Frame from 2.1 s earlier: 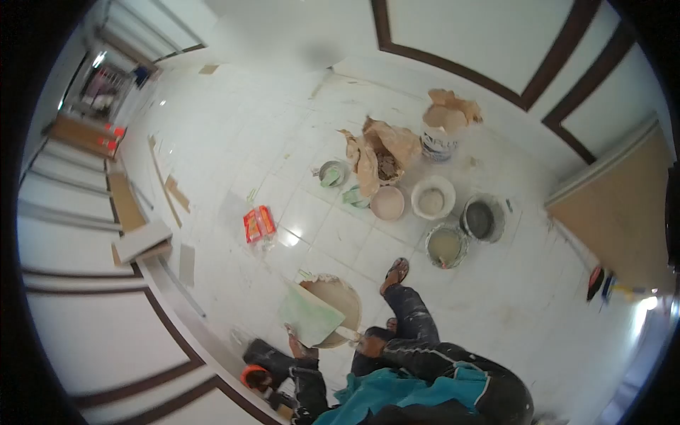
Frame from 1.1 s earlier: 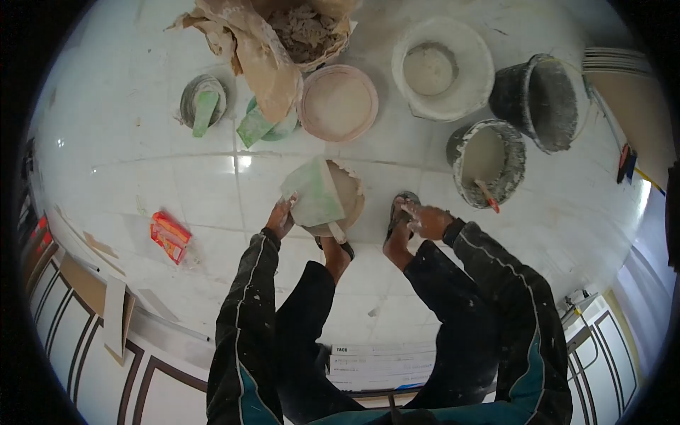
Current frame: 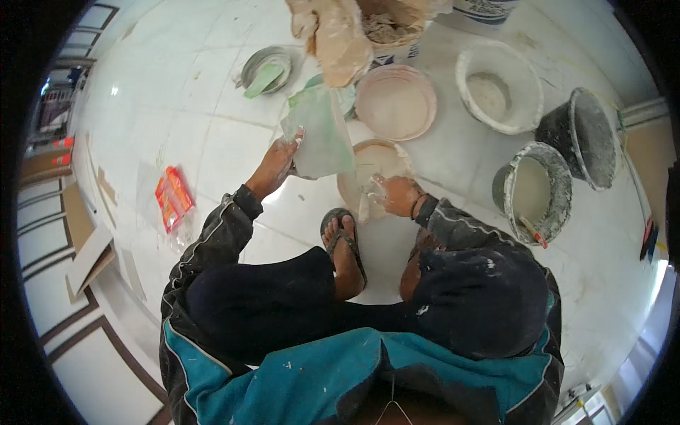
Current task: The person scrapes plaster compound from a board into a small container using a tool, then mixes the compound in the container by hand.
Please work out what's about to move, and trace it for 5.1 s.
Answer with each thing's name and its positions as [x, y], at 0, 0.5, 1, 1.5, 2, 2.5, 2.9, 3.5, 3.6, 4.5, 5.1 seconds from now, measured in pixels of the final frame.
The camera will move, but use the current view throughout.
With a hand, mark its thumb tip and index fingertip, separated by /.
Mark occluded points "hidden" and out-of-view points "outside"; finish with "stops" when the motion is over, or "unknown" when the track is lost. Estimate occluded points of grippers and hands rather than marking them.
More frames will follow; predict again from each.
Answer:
green plastic scraper board: [320, 134] [313, 164] [342, 167] [362, 178] [351, 177] [354, 180] [368, 190] [359, 188] [355, 190] [363, 202] [363, 203]
plaster-coated putty knife: [368, 200] [382, 185] [375, 191] [397, 183] [386, 185] [384, 186] [395, 184] [391, 200] [385, 197] [386, 196] [383, 183]
left hand: [301, 131]/[309, 134] [308, 178]/[306, 170] [350, 186]/[348, 185] [367, 196]/[363, 192] [357, 196]/[355, 190] [356, 198]/[352, 189] [365, 205]/[360, 190] [359, 202]/[355, 186] [358, 206]/[356, 190] [362, 210]/[363, 199] [358, 212]/[356, 194]
right hand: [376, 198]/[378, 178] [382, 202]/[385, 179] [387, 209]/[379, 191] [399, 196]/[395, 182] [394, 202]/[388, 185] [394, 203]/[387, 185] [398, 195]/[391, 177] [396, 210]/[392, 198] [395, 211]/[392, 199] [389, 205]/[386, 195] [393, 197]/[386, 180]

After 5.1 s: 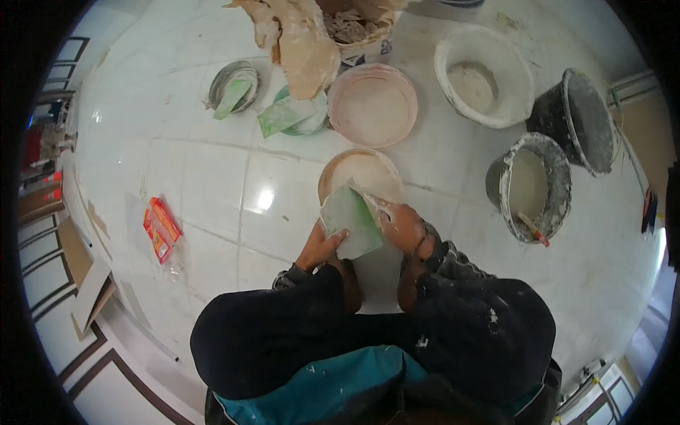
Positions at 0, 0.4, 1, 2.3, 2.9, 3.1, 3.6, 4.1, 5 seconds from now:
green plastic scraper board: [351, 220] [344, 209] [339, 203] [357, 220] [335, 200] [343, 214] [329, 189] [330, 194] [355, 204]
plaster-coated putty knife: [369, 198] [385, 201] [376, 202] [382, 178] [361, 209] [358, 189] [372, 203] [392, 190] [394, 168]
left hand: [346, 231]/[342, 211] [335, 222]/[329, 207] [334, 220]/[331, 205] [346, 233]/[344, 216] [330, 218]/[329, 207] [342, 229]/[341, 213] [332, 213]/[334, 210] [324, 215]/[324, 210] [343, 229]/[349, 205]
right hand: [382, 212]/[372, 193] [393, 210]/[382, 193] [396, 216]/[381, 196] [388, 192]/[378, 173] [385, 231]/[368, 211] [374, 207]/[362, 184] [385, 221]/[372, 204] [396, 204]/[387, 186] [394, 194]/[394, 170]

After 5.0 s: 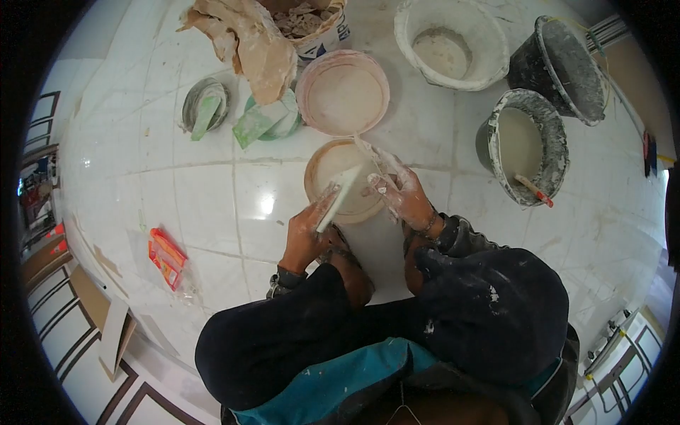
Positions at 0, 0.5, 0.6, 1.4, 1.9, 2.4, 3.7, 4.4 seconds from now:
green plastic scraper board: [340, 198] [335, 192] [333, 202] [321, 200] [333, 211] [329, 207] [332, 206] [338, 219]
plaster-coated putty knife: [371, 153] [377, 148] [370, 152] [342, 203] [358, 187] [354, 191] [358, 186] [332, 206]
left hand: [333, 225]/[334, 199] [307, 215]/[282, 182] [301, 221]/[303, 196] [327, 220]/[322, 204] [336, 230]/[330, 198] [332, 225]/[327, 207] [337, 223]/[335, 216] [333, 226]/[332, 214]
right hand: [375, 181]/[372, 155] [382, 184]/[381, 149] [379, 187]/[374, 151] [358, 219]/[342, 204] [365, 195]/[356, 183] [365, 198]/[356, 183] [369, 192]/[359, 179] [364, 224]/[339, 205]

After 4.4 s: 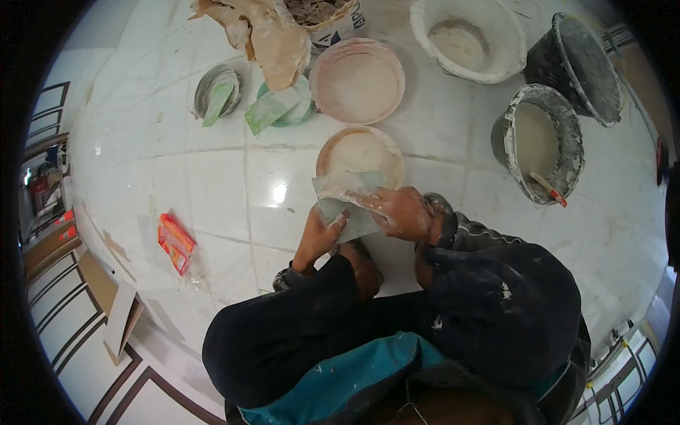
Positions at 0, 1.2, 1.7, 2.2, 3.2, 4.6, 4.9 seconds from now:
green plastic scraper board: [348, 207] [315, 199] [325, 205] [343, 208] [248, 182] [312, 171] [298, 165]
plaster-coated putty knife: [343, 194] [385, 150] [369, 149] [372, 119] [401, 154] [447, 162] [428, 153]
left hand: [344, 214]/[343, 202] [289, 204]/[290, 191] [318, 205]/[314, 198] [333, 204]/[331, 197] [233, 200]/[239, 185] [293, 197]/[300, 183] [287, 196]/[289, 184]
right hand: [375, 214]/[350, 193] [394, 174]/[391, 155] [389, 172]/[379, 133] [356, 160]/[368, 123] [414, 178]/[415, 153] [457, 184]/[451, 165] [441, 173]/[433, 161]

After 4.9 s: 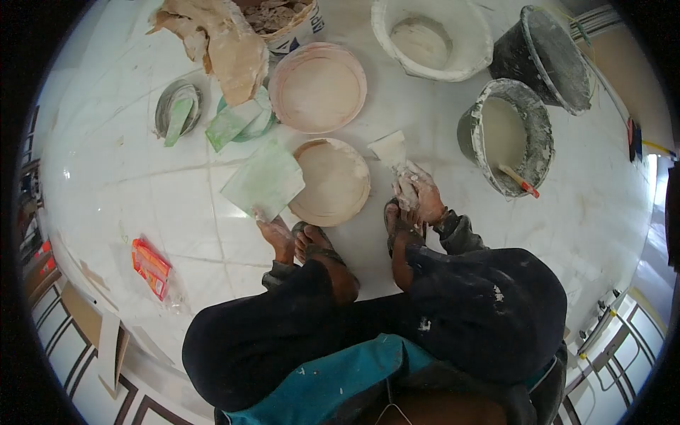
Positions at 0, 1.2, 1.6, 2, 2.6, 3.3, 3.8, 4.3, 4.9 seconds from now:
green plastic scraper board: [263, 180] [238, 178] [225, 195] [289, 193] [308, 190] [294, 187] [299, 191] [297, 187] [274, 183]
plaster-coated putty knife: [394, 156] [394, 145] [378, 146] [339, 158] [322, 159] [330, 162] [329, 169] [335, 161] [334, 167]
left hand: [255, 212]/[256, 199] [251, 203]/[247, 197] [224, 227]/[226, 214] [267, 205]/[279, 194] [315, 221]/[296, 191] [267, 201]/[276, 185] [274, 201]/[279, 188] [270, 201]/[276, 186] [251, 202]/[251, 187]
right hand: [408, 175]/[400, 163] [405, 159]/[395, 146] [388, 167]/[382, 157] [349, 186]/[337, 175] [338, 200]/[328, 181] [344, 204]/[335, 179] [350, 206]/[342, 191] [352, 189]/[341, 181] [346, 201]/[339, 187]

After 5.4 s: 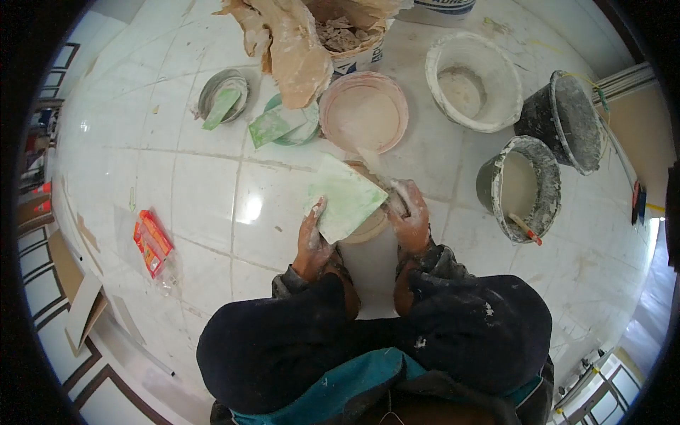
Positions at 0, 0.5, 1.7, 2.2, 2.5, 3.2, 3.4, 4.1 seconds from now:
green plastic scraper board: [344, 198] [347, 199] [303, 184] [329, 197] [328, 198] [310, 188] [325, 196] [317, 201]
plaster-coated putty knife: [378, 171] [370, 179] [378, 193] [376, 191] [376, 191] [381, 192] [378, 192] [381, 218]
left hand: [317, 202]/[329, 194] [349, 227]/[335, 194] [288, 200]/[282, 189] [323, 211]/[320, 206] [327, 213]/[325, 207] [296, 201]/[292, 189] [313, 210]/[310, 201] [291, 201]/[301, 188]
right hand: [387, 203]/[393, 176] [378, 212]/[374, 190] [396, 215]/[394, 193] [393, 211]/[387, 190] [399, 216]/[391, 192] [408, 211]/[396, 192] [407, 211]/[393, 189] [403, 225]/[377, 219]

